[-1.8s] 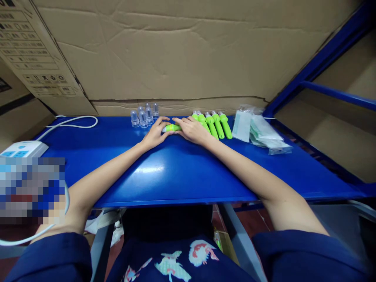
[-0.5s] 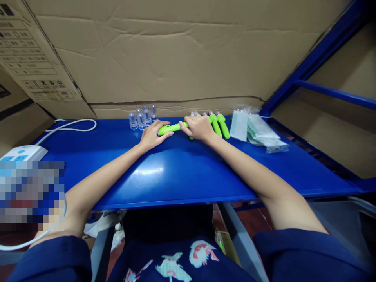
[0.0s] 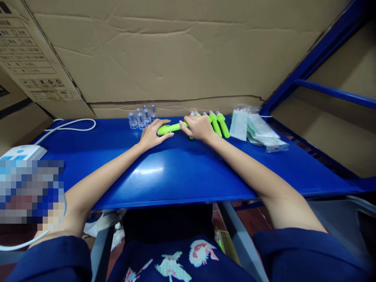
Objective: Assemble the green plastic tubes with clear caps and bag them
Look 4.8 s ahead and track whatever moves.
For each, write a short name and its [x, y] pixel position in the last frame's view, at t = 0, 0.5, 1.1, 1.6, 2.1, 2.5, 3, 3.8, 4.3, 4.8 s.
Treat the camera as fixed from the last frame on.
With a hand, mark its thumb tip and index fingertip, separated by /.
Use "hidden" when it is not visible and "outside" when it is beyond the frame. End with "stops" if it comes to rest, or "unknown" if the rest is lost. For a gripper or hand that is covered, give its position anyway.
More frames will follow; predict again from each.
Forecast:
green plastic tube: [173, 128] [174, 128] [173, 128] [171, 130] [177, 141] [180, 145] [181, 138] [182, 136] [180, 138] [176, 142]
clear plastic cap: [141, 121] [141, 121] [141, 121] [141, 121] [141, 121] [141, 121] [141, 121] [141, 120] [156, 123] [154, 120]
left hand: [173, 135]/[171, 124] [173, 134]/[170, 126] [173, 134]/[170, 125] [171, 135]/[165, 117] [171, 142]/[170, 120] [171, 142]/[172, 122] [176, 146]/[174, 125] [152, 120]/[147, 112] [163, 125]/[156, 116] [158, 117]/[149, 115]
right hand: [179, 122]/[185, 125] [180, 122]/[185, 125] [178, 122]/[184, 124] [169, 133]/[173, 128] [170, 142]/[162, 133] [170, 139]/[168, 131] [176, 130]/[178, 125] [176, 127]/[179, 124] [174, 130]/[176, 125] [165, 137]/[163, 127]

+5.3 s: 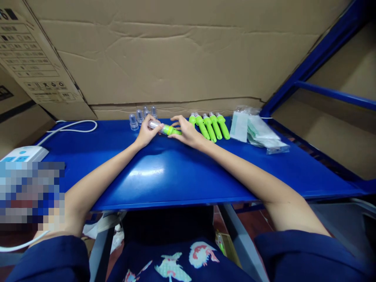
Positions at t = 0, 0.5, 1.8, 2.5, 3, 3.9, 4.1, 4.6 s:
green plastic tube: [175, 132] [176, 129] [171, 126] [171, 129] [170, 128] [168, 134] stops
clear plastic cap: [155, 125] [165, 129] [155, 127] [153, 131] [154, 132] hidden hidden hidden
left hand: [165, 124]/[158, 121] [169, 134]/[169, 123] [166, 131]/[159, 124] [165, 134]/[157, 128] [165, 134]/[157, 129] [160, 131]/[155, 132] [160, 129]/[156, 131] [160, 128]/[156, 131]
right hand: [167, 136]/[169, 122] [175, 133]/[169, 117] [178, 124]/[177, 124] [178, 127]/[179, 127] [177, 126]/[176, 123] [171, 134]/[178, 139] [171, 131]/[178, 135] [168, 136]/[178, 132]

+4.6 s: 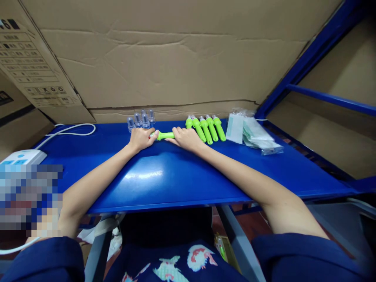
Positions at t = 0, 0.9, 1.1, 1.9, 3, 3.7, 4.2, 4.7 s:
right hand: [165, 138]/[175, 134] [163, 142]/[173, 141] [164, 135]/[172, 131] [162, 140]/[174, 147] [164, 143]/[173, 140] [164, 144]/[172, 145] [165, 141]/[174, 140] [173, 142]/[171, 134]

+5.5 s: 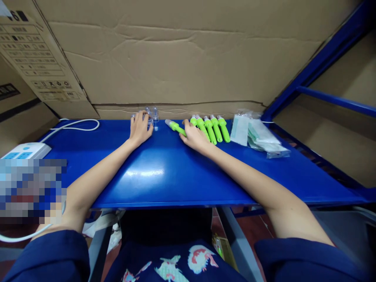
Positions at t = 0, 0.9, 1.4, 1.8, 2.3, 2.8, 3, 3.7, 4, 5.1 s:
green plastic tube: [181, 131] [169, 140] [168, 135] [165, 134] [151, 138] stops
clear plastic cap: [169, 123] [166, 124] [166, 120] [160, 120] [165, 119] stops
green plastic tube: [193, 124] [193, 124] [193, 124] [193, 124] [193, 127] [188, 134] stops
clear plastic cap: [149, 118] [149, 118] [149, 118] [149, 118] [149, 118] [148, 118] [150, 114] [166, 133] [162, 130] [157, 126]
left hand: [152, 124]/[152, 117] [152, 124]/[153, 115] [152, 125]/[155, 112] [153, 125]/[155, 115] [154, 124]/[154, 116] [155, 122]/[154, 114] [156, 120]/[151, 107] [166, 130]/[170, 125] [162, 128]/[165, 124] [158, 125]/[156, 122]
right hand: [182, 134]/[182, 124] [167, 153]/[164, 138] [167, 147]/[165, 136] [166, 145]/[162, 137] [183, 129]/[184, 122] [186, 128]/[186, 121] [185, 131]/[185, 121] [183, 133]/[182, 121] [183, 134]/[181, 121] [183, 136]/[178, 121]

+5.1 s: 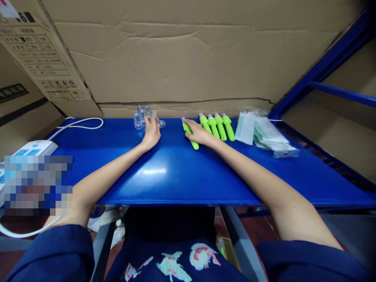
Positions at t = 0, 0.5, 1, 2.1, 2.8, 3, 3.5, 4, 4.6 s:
green plastic tube: [190, 135] [183, 134] [180, 132] [178, 134] [174, 126] [172, 129] [173, 128] [173, 132] [172, 131]
clear plastic cap: [160, 124] [161, 121] [165, 124] [166, 131] [156, 126] stops
left hand: [161, 123]/[159, 120] [161, 120]/[159, 117] [163, 121]/[164, 120] [174, 137]/[172, 126] [166, 128]/[159, 123] [162, 123]/[156, 124] [166, 135]/[157, 127] stops
right hand: [186, 134]/[181, 120] [179, 136]/[172, 128] [174, 136]/[173, 121] [176, 134]/[178, 138] [178, 132]/[178, 122] [180, 132]/[178, 129] [181, 129]/[178, 126] [180, 131]/[181, 134] [179, 127]/[179, 127]

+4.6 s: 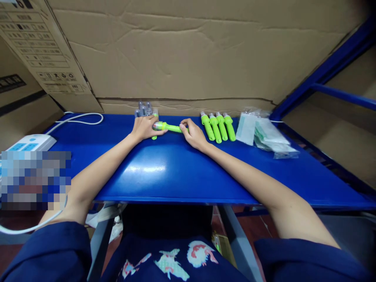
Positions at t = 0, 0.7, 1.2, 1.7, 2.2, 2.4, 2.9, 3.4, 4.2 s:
right hand: [180, 125]/[180, 125] [183, 123]/[183, 129] [188, 117]/[187, 122] [184, 122]/[186, 122] [188, 117]/[190, 132] [190, 115]/[189, 130] [178, 127]/[180, 124] [179, 128]/[180, 131] [178, 130]/[179, 134]

